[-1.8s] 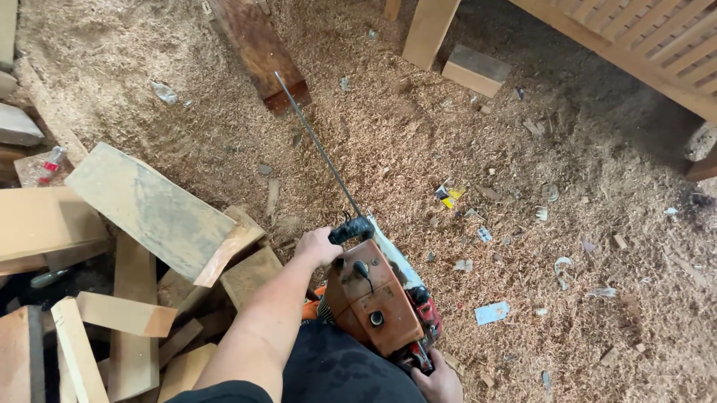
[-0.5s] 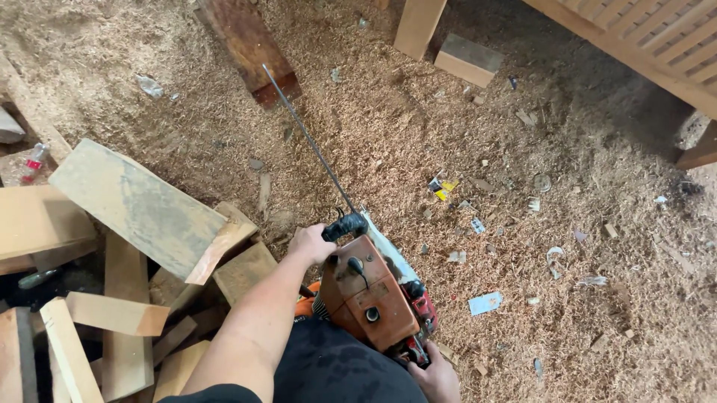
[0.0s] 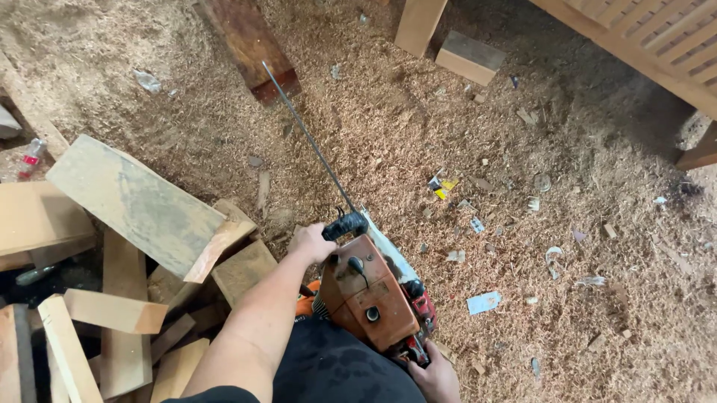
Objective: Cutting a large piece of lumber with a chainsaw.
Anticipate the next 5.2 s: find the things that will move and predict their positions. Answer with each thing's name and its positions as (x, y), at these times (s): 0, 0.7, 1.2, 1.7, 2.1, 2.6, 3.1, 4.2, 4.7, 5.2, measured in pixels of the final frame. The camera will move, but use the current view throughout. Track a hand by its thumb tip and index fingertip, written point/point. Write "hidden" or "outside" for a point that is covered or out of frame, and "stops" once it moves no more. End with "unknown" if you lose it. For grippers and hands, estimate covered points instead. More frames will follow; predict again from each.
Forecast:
orange chainsaw: (363, 282) (362, 283) (365, 286) (363, 276) (362, 270) (355, 262) (354, 258) (337, 217) (332, 210) (326, 203)
left hand: (334, 248)/(325, 236) (333, 247)/(324, 237) (352, 232)/(330, 242) (350, 221)/(328, 236) (350, 219)/(326, 231) (343, 208)/(320, 222) (340, 200)/(320, 214) (325, 163)/(303, 180) (320, 157)/(300, 176) (313, 149)/(295, 168)

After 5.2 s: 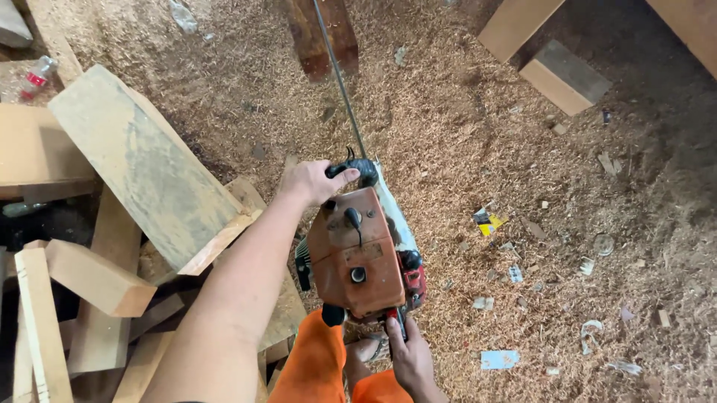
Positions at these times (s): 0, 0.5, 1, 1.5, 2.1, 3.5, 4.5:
orange chainsaw: (356, 236) (355, 220) (350, 196) (346, 178) (343, 159) (334, 99) (318, 60)
left hand: (359, 172)/(330, 182) (356, 156)/(327, 170) (350, 131)/(322, 146) (347, 113)/(319, 130) (343, 91)/(319, 107) (333, 36)/(310, 56) outside/(298, 16)
right hand: (394, 320)/(396, 326) (390, 303)/(393, 313) (384, 276)/(386, 286) (381, 258)/(384, 269) (377, 235)/(379, 245) (364, 174)/(367, 187) (347, 130)/(352, 147)

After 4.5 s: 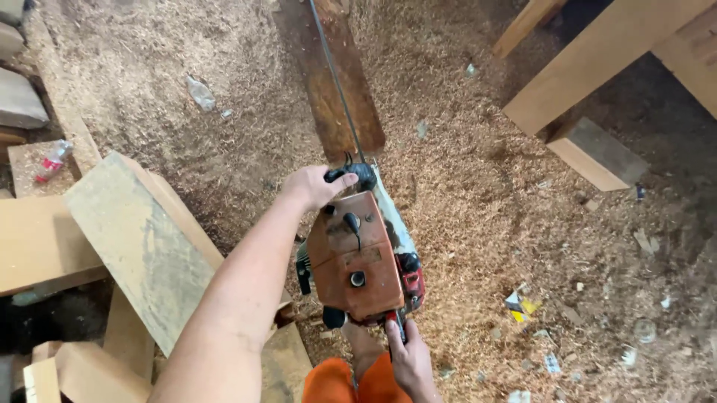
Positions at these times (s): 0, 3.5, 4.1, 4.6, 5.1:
orange chainsaw: (356, 240) outside outside outside outside
left hand: (358, 177)/(331, 187) outside/(369, 391) outside (408, 391)/(368, 380) (406, 397)/(370, 383)
right hand: (392, 324)/(396, 333) outside outside outside outside

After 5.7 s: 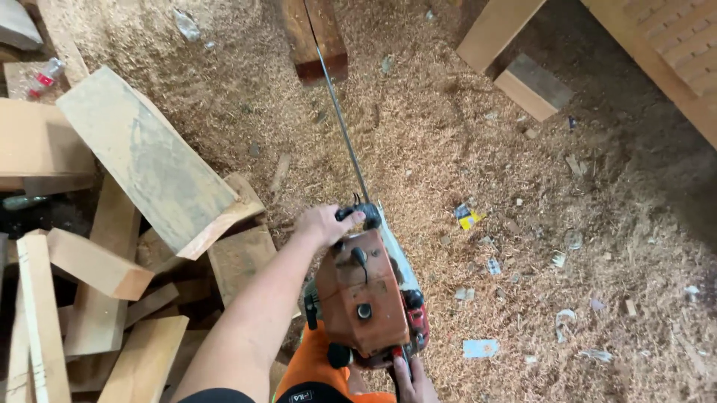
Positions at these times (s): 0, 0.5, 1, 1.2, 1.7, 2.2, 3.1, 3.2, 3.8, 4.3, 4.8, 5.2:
orange chainsaw: (363, 274) (353, 260) (348, 213) (349, 214) (355, 241) (358, 258) (353, 221) (351, 212) (351, 211) (352, 233) (330, 179) (333, 173)
left hand: (365, 214)/(337, 224) (355, 200)/(327, 211) (348, 156)/(323, 165) (349, 157)/(325, 169) (355, 182)/(328, 193) (359, 199)/(333, 209) (354, 164)/(328, 172) (351, 154)/(325, 167) (350, 154)/(324, 165) (353, 176)/(328, 185) (331, 120)/(305, 130) (333, 116)/(309, 131)
right hand: (401, 360)/(401, 357) (391, 338)/(393, 336) (384, 290)/(384, 299) (384, 289)/(383, 298) (390, 318)/(392, 314) (393, 336)/(395, 336) (389, 297)/(389, 302) (387, 285)/(388, 291) (387, 283)/(387, 295) (389, 315)/(390, 319) (368, 257)/(366, 263) (370, 248)/(370, 259)

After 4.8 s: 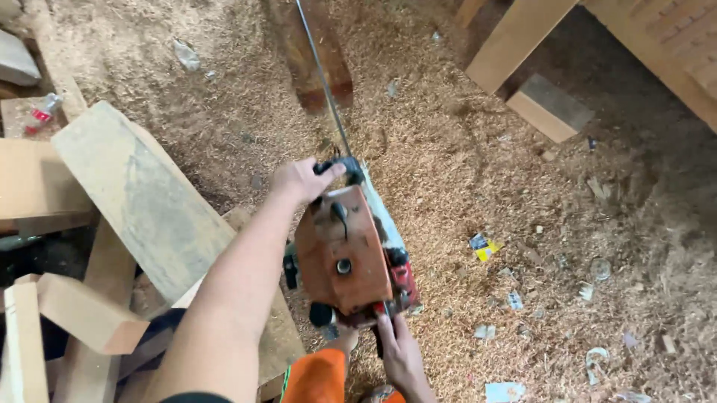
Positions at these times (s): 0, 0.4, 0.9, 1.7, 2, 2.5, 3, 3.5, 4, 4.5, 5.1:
orange chainsaw: (343, 231) (346, 223) (347, 233) (347, 230) (334, 185) (339, 198) (339, 219) (340, 232) (325, 170) (328, 177) (331, 188)
left hand: (344, 168)/(316, 175) (346, 162)/(320, 175) (347, 176)/(320, 186) (346, 166)/(321, 175) (333, 125)/(307, 137) (339, 141)/(315, 152) (340, 159)/(316, 169) (336, 166)/(312, 182) (324, 109)/(300, 125) (329, 118)/(304, 131) (331, 126)/(307, 142)
right hand: (385, 317)/(382, 321) (387, 307)/(386, 316) (388, 323)/(389, 335) (381, 311)/(385, 308) (373, 271)/(370, 278) (377, 282)/(376, 290) (378, 300)/(379, 297) (381, 315)/(386, 309) (367, 253)/(366, 260) (366, 258)/(366, 265) (370, 270)/(369, 275)

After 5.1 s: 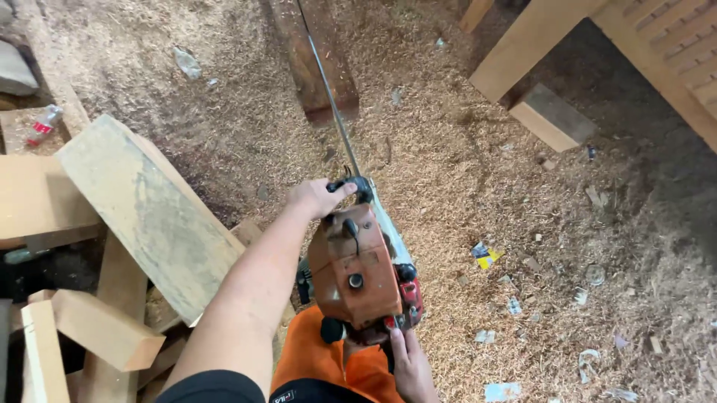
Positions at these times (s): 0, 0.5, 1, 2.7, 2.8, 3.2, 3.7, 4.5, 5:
orange chainsaw: (354, 246) (360, 268) (342, 208) (358, 245) (354, 232) (342, 169) (349, 179) (352, 202) (356, 224)
left hand: (354, 186)/(327, 196) (359, 205)/(332, 214) (343, 147)/(316, 159) (357, 188)/(332, 199) (355, 174)/(330, 184) (345, 112)/(319, 125) (350, 121)/(327, 133) (353, 142)/(330, 153) (357, 163)/(333, 172)
right hand: (397, 332)/(393, 333) (398, 332)/(396, 322) (385, 291)/(382, 293) unknown

